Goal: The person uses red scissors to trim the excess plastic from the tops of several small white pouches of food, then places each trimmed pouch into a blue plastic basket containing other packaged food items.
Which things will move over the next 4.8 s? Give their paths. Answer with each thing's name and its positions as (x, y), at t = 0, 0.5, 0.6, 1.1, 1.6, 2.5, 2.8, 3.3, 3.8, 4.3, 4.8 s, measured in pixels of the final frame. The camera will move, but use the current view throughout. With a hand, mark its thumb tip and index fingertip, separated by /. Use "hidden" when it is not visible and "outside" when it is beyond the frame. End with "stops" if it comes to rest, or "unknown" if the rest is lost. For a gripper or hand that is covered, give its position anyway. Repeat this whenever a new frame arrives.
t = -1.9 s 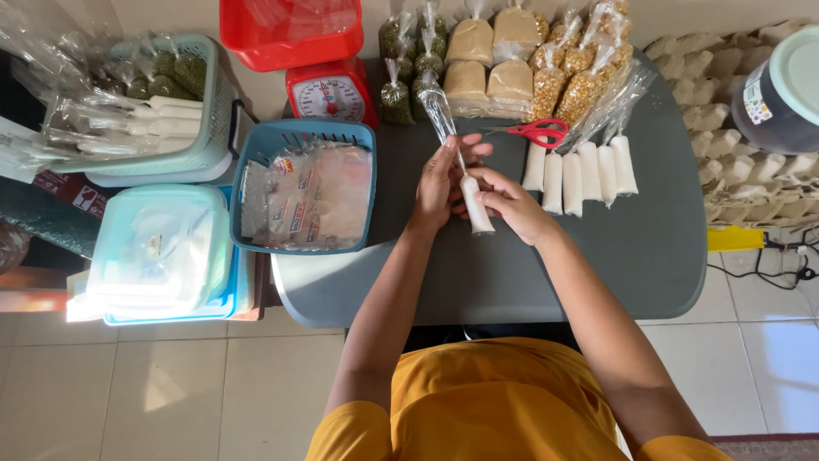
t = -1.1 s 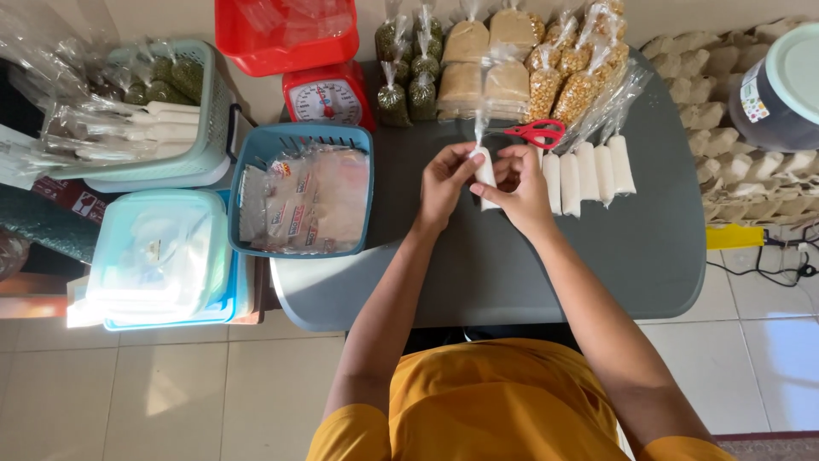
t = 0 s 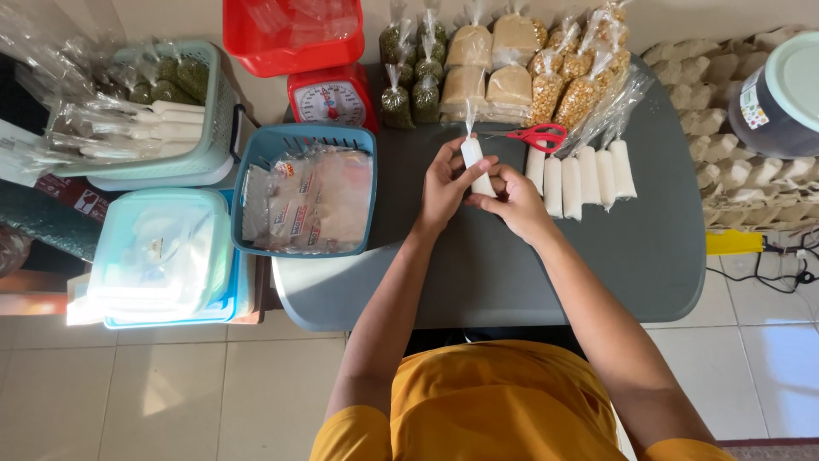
small white pouch in clear plastic: (476, 166) (477, 169) (473, 172) (474, 175) (473, 192) (488, 211) (488, 208) (490, 207) (490, 207) (484, 205) (484, 206)
red scissors: (535, 136) (535, 136) (535, 136) (535, 136) (535, 136) (535, 136) (535, 136) (535, 136) (532, 137) (555, 125) (533, 143)
left hand: (491, 164)/(476, 135) (480, 152)/(480, 138) (472, 146)/(477, 136) (476, 152)/(482, 140) (482, 158)/(487, 144) (505, 167)/(511, 181) (501, 165)/(510, 176) (498, 167)/(511, 175) (495, 169)/(503, 156) (471, 155)/(483, 136) (460, 146)/(472, 122)
right hand: (477, 198)/(483, 176) (475, 187)/(475, 179) (471, 190)/(471, 182) (466, 200)/(475, 193) (494, 167)/(500, 155) (519, 91)/(501, 100) (524, 83)/(506, 98) (515, 67)/(514, 101) (543, 124)/(543, 124) (576, 141)/(577, 127) (544, 162)/(542, 145)

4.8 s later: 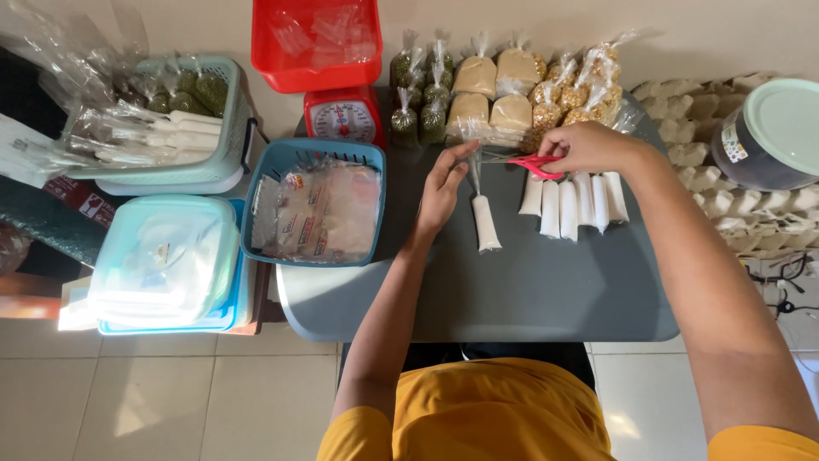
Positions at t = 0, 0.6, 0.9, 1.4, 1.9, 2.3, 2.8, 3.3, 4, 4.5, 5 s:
red scissors: (531, 163) (510, 151) (513, 150) (528, 154) (530, 158) (538, 158) stops
clear plastic offcut: hidden hidden hidden (458, 124) (399, 91) (351, 65) (289, 31) hidden hidden hidden hidden
left hand: (464, 162)/(476, 141) (460, 155)/(475, 135) (460, 155)/(475, 134) (456, 160)/(463, 132) (426, 64)/(418, 22) (348, 1)/outside (358, 21)/(327, 18) outside/(321, 4) outside/(299, 0) outside (509, 184)/(502, 161)
right hand: (542, 181)/(539, 165) (522, 161)/(521, 147) (526, 160)/(525, 150) (543, 163)/(543, 152) (542, 159)/(544, 160) (475, 195)/(490, 181) (460, 205)/(477, 186) (465, 199)/(478, 183) (465, 200)/(477, 183) (466, 199)/(476, 183) (495, 176)/(500, 176)

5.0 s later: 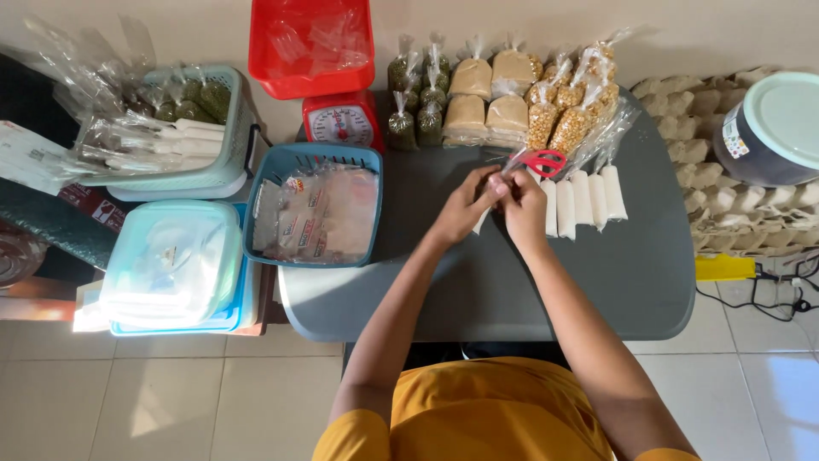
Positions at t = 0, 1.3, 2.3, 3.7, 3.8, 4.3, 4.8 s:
small white pouch in clear plastic: (486, 209) (482, 229) (486, 184) (479, 179) (479, 180) (479, 179) (472, 188)
left hand: (506, 187)/(500, 164) (464, 162)/(488, 156) (494, 183)/(487, 150) (487, 177)/(487, 152) (493, 181)/(490, 152) (490, 179)/(491, 157) (462, 160)/(481, 160)
right hand: (494, 179)/(498, 179) (463, 201)/(457, 203) (483, 191)/(477, 187) (471, 195)/(472, 198) (473, 196)/(474, 199) (470, 197)/(473, 199) (470, 204)/(474, 202)

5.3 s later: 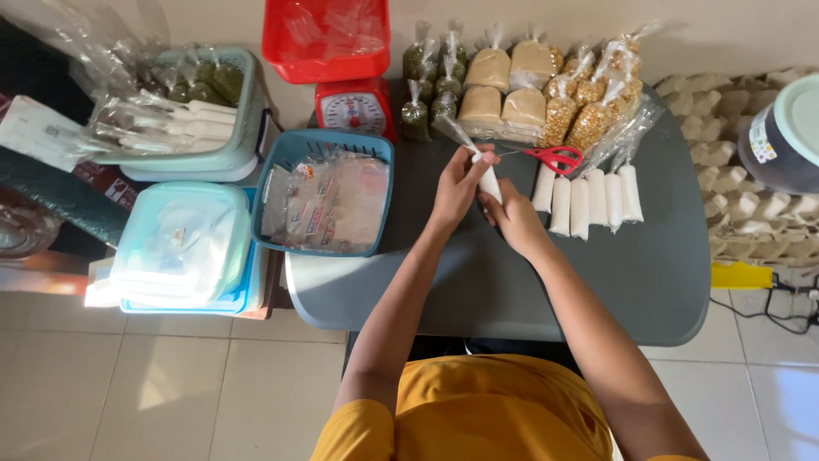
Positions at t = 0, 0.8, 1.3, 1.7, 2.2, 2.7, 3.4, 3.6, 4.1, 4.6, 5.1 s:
small white pouch in clear plastic: (488, 179) (413, 144) (177, 88) (209, 112) stops
small white pouch in clear plastic: (544, 187) (544, 187) (544, 187) (544, 187) (544, 187) (544, 187) (544, 187) (544, 187) (548, 189) (500, 211) (506, 213)
left hand: (491, 155)/(491, 146) (400, 115)/(405, 98) (146, 72)/(136, 66) (204, 114)/(187, 130) (210, 120)/(209, 131) (120, 86)/(129, 75) (493, 151)/(489, 127) (538, 192)/(538, 176) (553, 191)/(545, 175) (513, 219)/(510, 194) (503, 192)/(495, 171)
right hand: (478, 195)/(486, 198) (470, 212)/(474, 189) (469, 212)/(468, 198) (469, 210)/(467, 199) (468, 213)/(468, 203) (472, 214)/(471, 201) (550, 173)/(554, 164) (560, 172)/(566, 161) (558, 178)/(567, 162) (556, 180)/(568, 161) (533, 190)/(558, 164)

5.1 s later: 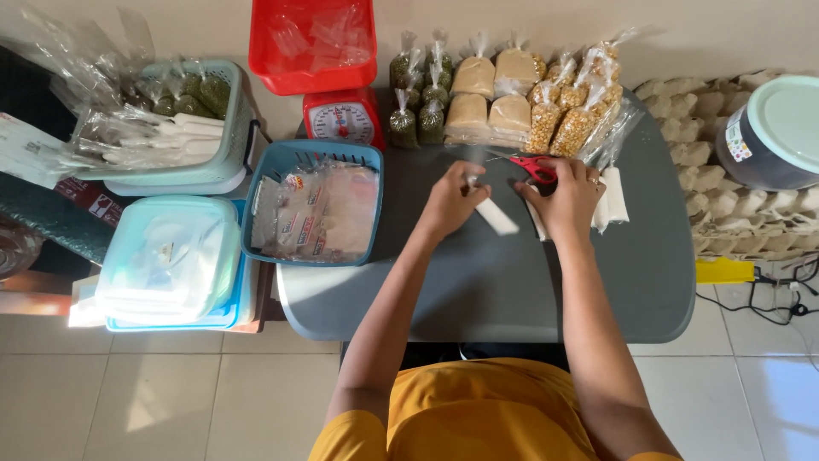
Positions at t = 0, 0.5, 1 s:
small white pouch in clear plastic: (494, 214) (479, 213) (471, 227)
left hand: (491, 193)/(481, 173) (480, 178)/(472, 175) (476, 181)/(474, 178)
right hand: (520, 190)/(543, 165) (497, 178)/(504, 163) (466, 203)/(469, 199)

